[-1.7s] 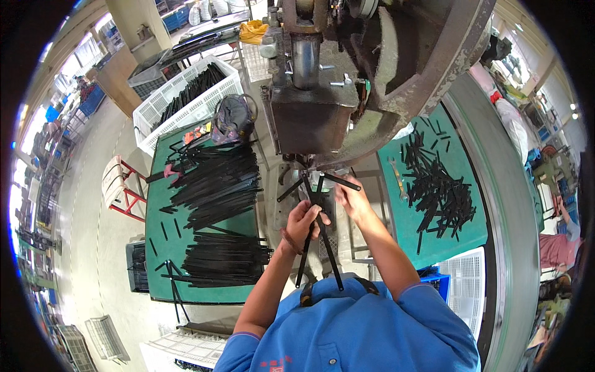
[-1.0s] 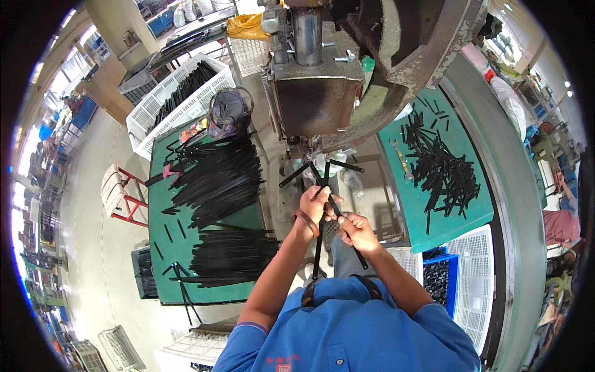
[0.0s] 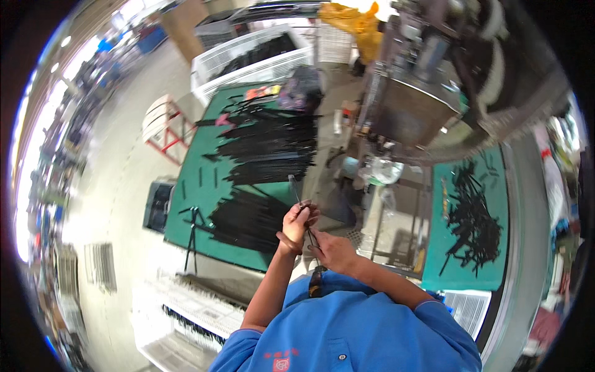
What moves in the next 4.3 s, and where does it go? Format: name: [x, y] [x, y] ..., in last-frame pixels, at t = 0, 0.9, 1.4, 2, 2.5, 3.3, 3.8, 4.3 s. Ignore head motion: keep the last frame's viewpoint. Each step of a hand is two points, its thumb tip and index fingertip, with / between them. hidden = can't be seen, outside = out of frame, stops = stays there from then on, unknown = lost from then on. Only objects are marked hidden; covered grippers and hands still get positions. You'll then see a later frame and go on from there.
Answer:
black riveted scissor linkage: [305, 219] [223, 257] [191, 229] [193, 236] stops
pair of long black metal strips: hidden hidden [281, 210] [313, 207] [356, 224] [359, 197] [357, 201] [355, 207]
left hand: [306, 209]/[310, 202] [227, 256]/[230, 241] [192, 232]/[189, 226] [261, 212]/[255, 190] [355, 230]/[359, 237] [369, 165]/[373, 168] [367, 164]/[372, 168] [364, 181]/[365, 186]
right hand: [314, 246]/[313, 230] [290, 210]/[292, 204] [299, 210]/[300, 216] [337, 223]/[336, 228] [383, 179]/[382, 181] [386, 157]/[388, 149] [389, 160]/[394, 147] [363, 165]/[366, 167]

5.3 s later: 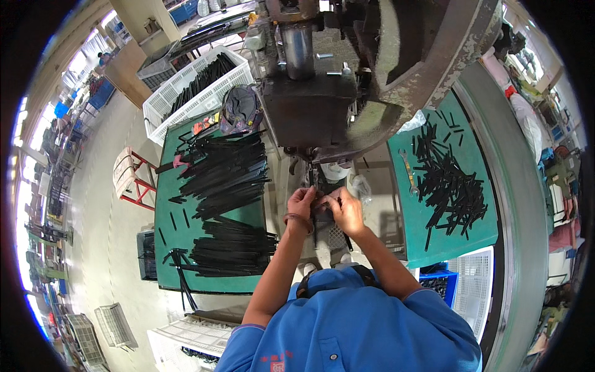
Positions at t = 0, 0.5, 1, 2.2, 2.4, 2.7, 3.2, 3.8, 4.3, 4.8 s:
pair of long black metal strips: [314, 203] [316, 199] [314, 201] [316, 213] [316, 213] [311, 215] [304, 216] [309, 220] [312, 218] [312, 209]
short black metal strip: hidden hidden hidden hidden hidden hidden hidden hidden [413, 175] [317, 174]
left hand: [312, 187]/[314, 190] [311, 194]/[314, 187] [310, 193]/[317, 190] [309, 193]/[315, 198] [309, 196]/[314, 202] [305, 198]/[308, 202] [299, 198]/[304, 203] [302, 201]/[305, 205] [305, 200]/[308, 206] [309, 197]/[312, 203]
right hand: [330, 196]/[335, 195] [319, 181]/[322, 184] [321, 185]/[325, 189] [324, 217]/[329, 218] [326, 203]/[330, 204] [307, 165]/[311, 163] [379, 184]/[379, 185] [416, 188]/[419, 188] [410, 176]/[414, 177] [316, 184]/[323, 180]

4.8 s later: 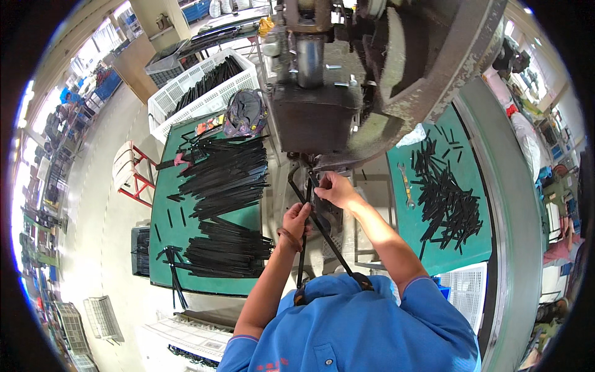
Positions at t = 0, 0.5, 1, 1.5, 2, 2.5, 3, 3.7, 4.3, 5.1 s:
pair of long black metal strips: [310, 216] [305, 218] [303, 220] [295, 217] [259, 237] [253, 240] [297, 224] [313, 215] [311, 216] [225, 271]
short black metal strip: [317, 181] [323, 190] [321, 192] [324, 186] [272, 205] [262, 206] [327, 197] [345, 192] [341, 197] hidden
short black metal strip: hidden hidden [348, 251] [346, 230] [310, 187] [300, 192] [293, 179] [292, 176] [292, 173] hidden
left hand: [307, 204]/[310, 210] [310, 203]/[314, 207] [309, 204]/[313, 209] [305, 203]/[309, 208] [260, 223]/[265, 227] [251, 227]/[254, 232] [308, 213]/[311, 217] [323, 199]/[327, 206] [321, 203]/[324, 209] [224, 249]/[228, 242]
right hand: [316, 191]/[322, 188] [321, 195]/[325, 195] [351, 244]/[355, 246] [352, 222]/[358, 225] [313, 182]/[317, 186] [312, 174]/[316, 172] [343, 167]/[342, 174] [328, 234]/[320, 235] [323, 235]/[316, 237] [263, 264]/[261, 252]

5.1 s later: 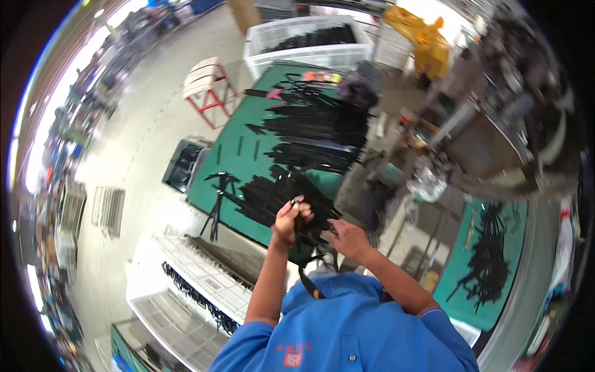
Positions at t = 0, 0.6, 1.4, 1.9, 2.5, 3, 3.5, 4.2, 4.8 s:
pair of long black metal strips: [302, 228] [216, 234] [214, 197] [223, 198] stops
pair of long black metal strips: hidden [310, 183] [309, 186] [311, 200] [321, 210] [326, 220] [335, 234] [347, 221] [356, 210]
left hand: [298, 203]/[304, 197] [230, 229]/[235, 219] [227, 199]/[220, 190] [309, 229]/[310, 223] [317, 193]/[326, 195] [323, 204]/[331, 204] [332, 234]/[335, 247] [335, 231]/[340, 243] [356, 208]/[363, 206]
right hand: [330, 234]/[331, 222] [327, 198]/[332, 194] [324, 200]/[327, 197] [330, 209]/[338, 205] [334, 227]/[333, 230] [477, 198]/[477, 195] [466, 152]/[467, 148] [486, 155]/[483, 156] unknown

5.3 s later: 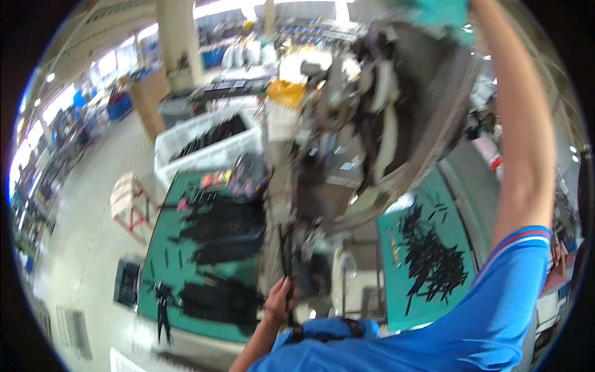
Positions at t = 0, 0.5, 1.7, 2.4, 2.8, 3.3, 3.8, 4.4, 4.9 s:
pair of long black metal strips: [286, 272] [298, 266] [309, 268] [310, 268] [310, 265] [309, 268] [309, 265] [307, 274] [303, 274]
left hand: [286, 280]/[295, 278] [296, 270]/[307, 269] [307, 261]/[314, 266] [308, 262]/[315, 263] [301, 273]/[308, 273] [300, 271]/[307, 271] [300, 268]/[307, 268] [304, 259]/[309, 262] [303, 261]/[307, 267]

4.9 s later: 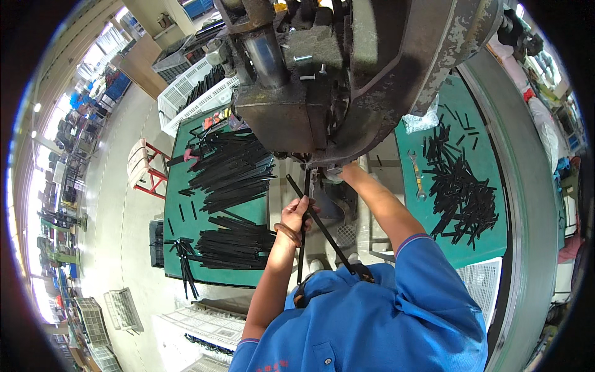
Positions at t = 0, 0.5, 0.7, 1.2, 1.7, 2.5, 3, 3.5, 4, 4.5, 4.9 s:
pair of long black metal strips: [308, 212] [307, 211] [308, 210] [302, 213] [300, 217] [304, 216] [310, 210] [309, 207] [310, 208] [279, 223] [270, 239]
short black metal strip: hidden hidden hidden hidden hidden [438, 193] [319, 176] [328, 185] [329, 178] [294, 182] [276, 200]
short black metal strip: hidden hidden hidden hidden hidden [445, 186] [325, 172] [338, 173] [363, 202] [316, 180] [310, 185]
left hand: [306, 197]/[312, 203] [306, 197]/[311, 202] [306, 197]/[312, 202] [299, 196]/[305, 199] [295, 197]/[300, 202] [300, 200]/[306, 202] [308, 199]/[314, 202] [309, 198]/[315, 204] [310, 196]/[315, 202] [274, 209]/[281, 212] [264, 230]/[270, 233]
right hand: [327, 156]/[330, 146] [338, 152]/[342, 141] [320, 169]/[321, 162] [306, 159]/[305, 160] [446, 207]/[452, 216] [439, 189]/[437, 193] [319, 173]/[322, 182] [342, 181]/[339, 188] [365, 204]/[360, 211] [317, 190]/[319, 190] [314, 194]/[317, 196]

